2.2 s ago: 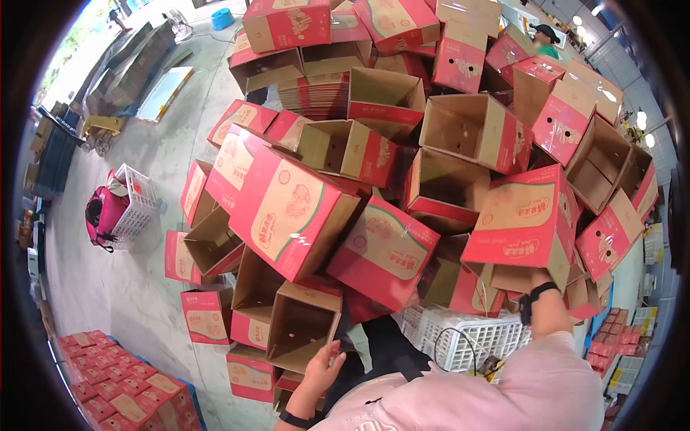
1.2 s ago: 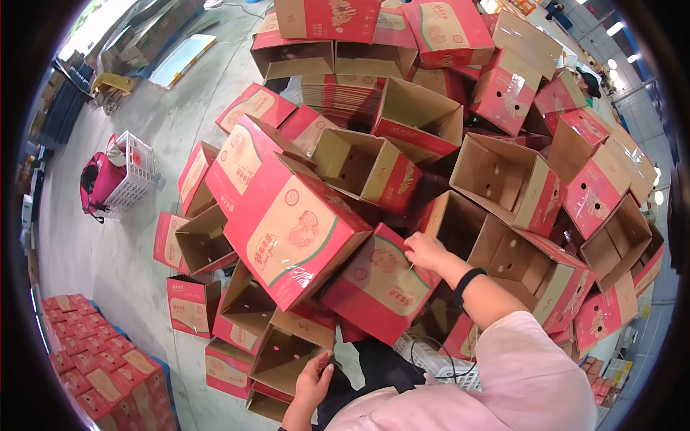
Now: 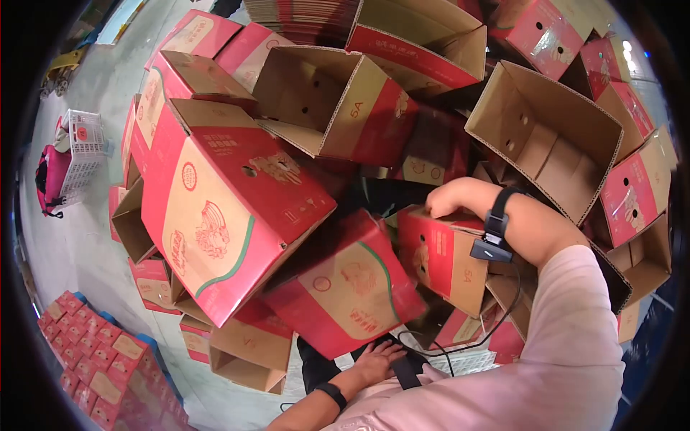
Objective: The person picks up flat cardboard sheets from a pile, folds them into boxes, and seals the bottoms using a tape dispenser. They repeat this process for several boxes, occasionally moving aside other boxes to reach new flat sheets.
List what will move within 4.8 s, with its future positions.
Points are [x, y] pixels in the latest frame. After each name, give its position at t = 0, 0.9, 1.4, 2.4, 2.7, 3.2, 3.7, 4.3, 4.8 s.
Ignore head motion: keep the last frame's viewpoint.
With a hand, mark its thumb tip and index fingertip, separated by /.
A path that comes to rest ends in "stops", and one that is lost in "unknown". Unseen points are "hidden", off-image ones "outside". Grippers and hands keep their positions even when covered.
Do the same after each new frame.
bundle of flat cardboard sheets: [431, 151] [428, 160] [430, 166] [393, 149] [372, 106] hidden hidden outside outside
white plastic strap: hidden hidden hidden [376, 181] [385, 88] hidden hidden hidden outside
red and tan cardboard box: [345, 286] [345, 286] [345, 286] [285, 289] [264, 283] hidden hidden hidden hidden
left hand: [394, 374]/[404, 351] [408, 365]/[411, 344] [407, 365]/[411, 343] [330, 356]/[322, 351] [300, 350]/[296, 336] unknown
right hand: [435, 217]/[434, 215] [430, 128]/[429, 121] [412, 126]/[416, 111] [421, 177]/[434, 170] [476, 126]/[496, 138] unknown

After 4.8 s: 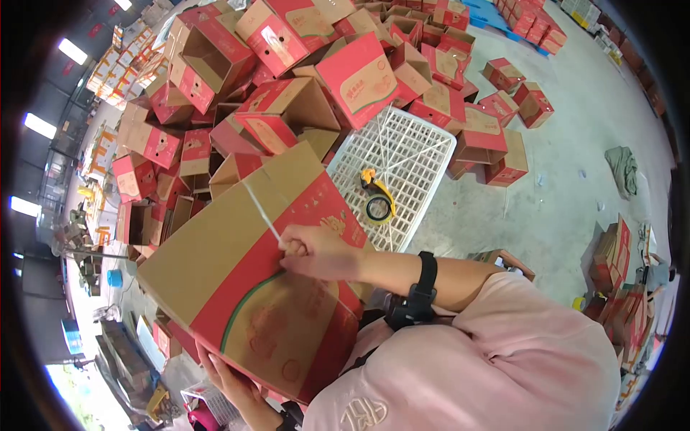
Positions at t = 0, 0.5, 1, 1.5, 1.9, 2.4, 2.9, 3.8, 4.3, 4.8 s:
bundle of flat cardboard sheets: [264, 269] [282, 273] [315, 271] [418, 165] [413, 191] [406, 150] stops
yellow tape dispenser: [377, 197] [377, 197] [378, 197] [480, 110] [487, 133] [450, 95] [432, 124] [433, 122] [431, 123] [458, 127]
white plastic strap: [278, 237] [332, 225] [346, 218] [381, 203] [404, 194] [409, 153] [422, 158] [417, 162] [367, 260] hidden
left hand: [209, 355]/[200, 336] [252, 312]/[228, 289] [282, 317]/[255, 305] [420, 139]/[379, 130] [327, 237]/[329, 240] [370, 183]/[354, 169] [432, 173]/[430, 173] [425, 176]/[426, 177] [356, 277]/[355, 288] [370, 226]/[346, 223]
right hand: [286, 266]/[285, 253] [348, 229]/[347, 224] [391, 206]/[391, 208] [484, 129]/[463, 124] [485, 139]/[471, 145] [461, 104]/[456, 105] [444, 120]/[439, 104] [415, 161]/[415, 160] [449, 132]/[451, 126] [469, 131]/[461, 126]

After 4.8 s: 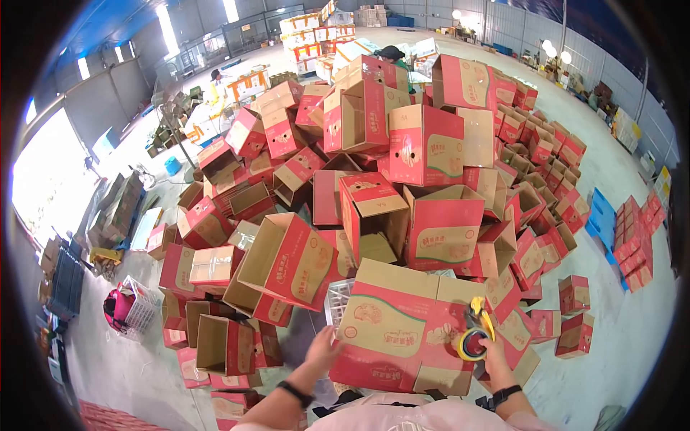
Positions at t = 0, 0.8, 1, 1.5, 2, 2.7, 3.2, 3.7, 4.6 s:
yellow tape dispenser: [474, 332] [484, 366] [470, 374] [504, 274] [420, 249] [415, 284] [457, 280] [437, 313] [359, 261]
red and tan cardboard box: [408, 326] [410, 359] [423, 359] [433, 320] [402, 325] [408, 345] [397, 320] [385, 322] [384, 325]
left hand: [343, 344]/[333, 327] [326, 297]/[326, 270] [352, 279]/[349, 250] [339, 324]/[336, 294] [380, 372]/[391, 358] [404, 398]/[418, 374] [361, 269]/[360, 256] [380, 360]/[392, 314] [394, 362]/[401, 319]
right hand: [478, 342]/[478, 333] [485, 392]/[504, 355] [471, 414]/[489, 362] [501, 294]/[513, 264] [433, 265]/[434, 234] [439, 283]/[429, 266] [480, 280]/[473, 265] [454, 347]/[473, 308] [340, 253]/[357, 237]

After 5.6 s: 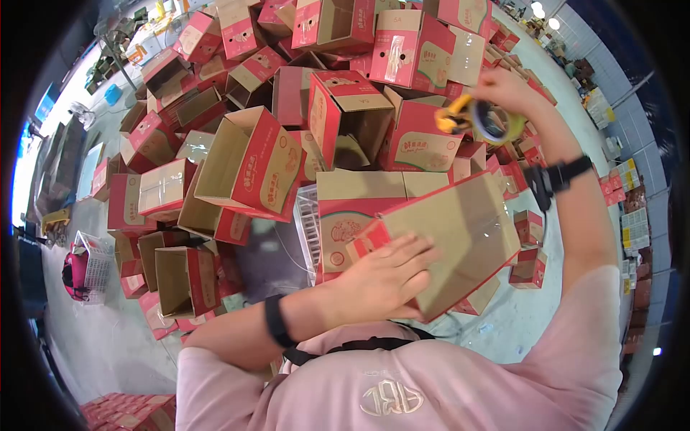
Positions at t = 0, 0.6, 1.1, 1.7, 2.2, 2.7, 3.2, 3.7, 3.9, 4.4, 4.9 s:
yellow tape dispenser: [480, 119] [545, 254] [475, 272] [476, 181] [495, 254] [499, 269] [494, 168] [477, 171] [545, 147] [484, 204] [520, 176]
red and tan cardboard box: [437, 246] [454, 243] [449, 219] hidden hidden hidden hidden hidden hidden hidden hidden
red and tan cardboard box: hidden hidden hidden [388, 235] [410, 204] [439, 251] [467, 230] [445, 252] [440, 242] [444, 252] [425, 226]
left hand: [414, 312]/[429, 270] [440, 309]/[455, 267] [395, 221]/[386, 203] [335, 242]/[322, 219] [341, 220]/[347, 203] [361, 169]/[327, 134] [424, 250]/[427, 219] [521, 295]/[552, 262] [495, 286]/[522, 251] [402, 314]/[419, 314] [394, 162]/[389, 154]
right hand: [469, 100]/[479, 101] [554, 250]/[554, 238] [469, 266]/[478, 242] [491, 194]/[489, 192] [502, 260]/[497, 253] [516, 301]/[511, 254] [492, 180]/[496, 149] [500, 176]/[496, 160] [563, 155]/[554, 139] [505, 205]/[483, 190] [553, 187]/[542, 166]

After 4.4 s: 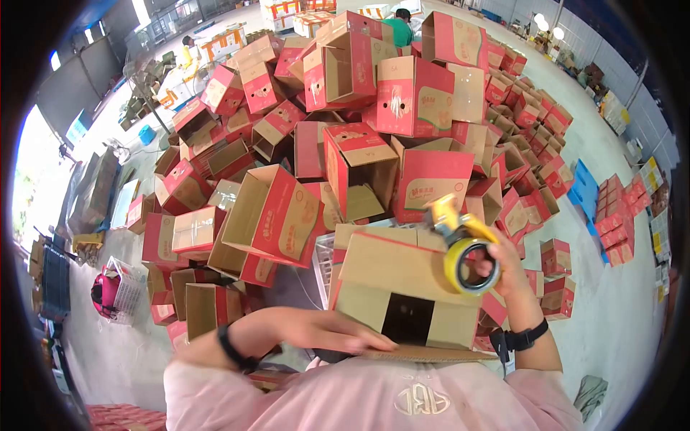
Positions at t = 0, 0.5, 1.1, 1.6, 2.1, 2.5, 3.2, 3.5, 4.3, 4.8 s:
yellow tape dispenser: [466, 248] [495, 217] [450, 185] [362, 198] [523, 346] [495, 292] [405, 209] [490, 340] [451, 92] [476, 295]
red and tan cardboard box: [408, 296] [410, 272] [402, 275] [393, 280] [422, 276] [415, 258] [412, 284] [441, 278] outside hidden
left hand: [360, 346]/[386, 349] [374, 217]/[376, 209] [411, 326]/[423, 275] [410, 329]/[423, 274] [408, 321]/[415, 285] [361, 297]/[356, 248] [413, 336]/[426, 301] [424, 338]/[435, 299] [346, 217]/[331, 186] [360, 283]/[344, 263]
right hand: [484, 247]/[467, 233] [528, 223]/[520, 202] [479, 171]/[477, 162] [338, 185]/[355, 174] [532, 360]/[533, 331] [482, 280]/[487, 266] [391, 191]/[396, 182] [494, 344]/[497, 325] [463, 118]/[464, 101] [478, 307]/[475, 298]

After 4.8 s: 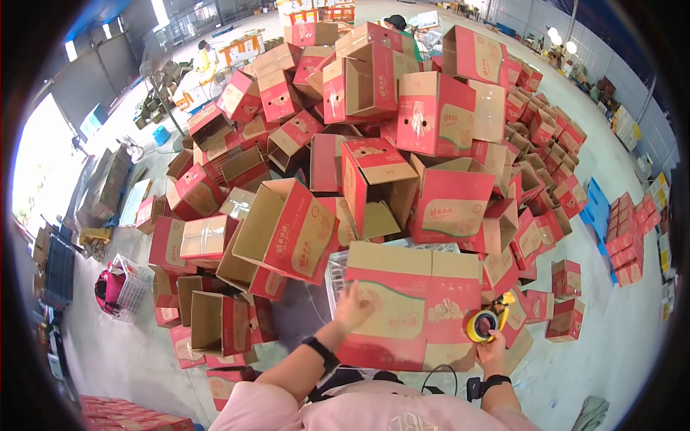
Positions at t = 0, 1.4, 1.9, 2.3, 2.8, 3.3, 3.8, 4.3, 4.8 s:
yellow tape dispenser: [489, 319] [493, 219] [488, 229] [449, 275] [478, 252] [463, 305] [324, 233] [432, 300] [487, 345]
red and tan cardboard box: [410, 305] [431, 302] [422, 320] [395, 332] [404, 329] [401, 330] [384, 321] [408, 330] [441, 346]
left hand: [374, 305]/[358, 283] [397, 304]/[403, 284] [513, 356]/[548, 318] [431, 376]/[431, 353] [378, 246]/[371, 240] [407, 345]/[415, 307] [413, 367]/[424, 315] [411, 366]/[424, 331] [405, 343]/[410, 315]
right hand: [491, 331]/[488, 322] [481, 234]/[486, 206] [506, 239]/[502, 216] [479, 269]/[465, 239] [504, 258]/[494, 247] [473, 341]/[495, 296] [297, 229]/[311, 212] [452, 310]/[454, 274] [477, 349]/[482, 330]

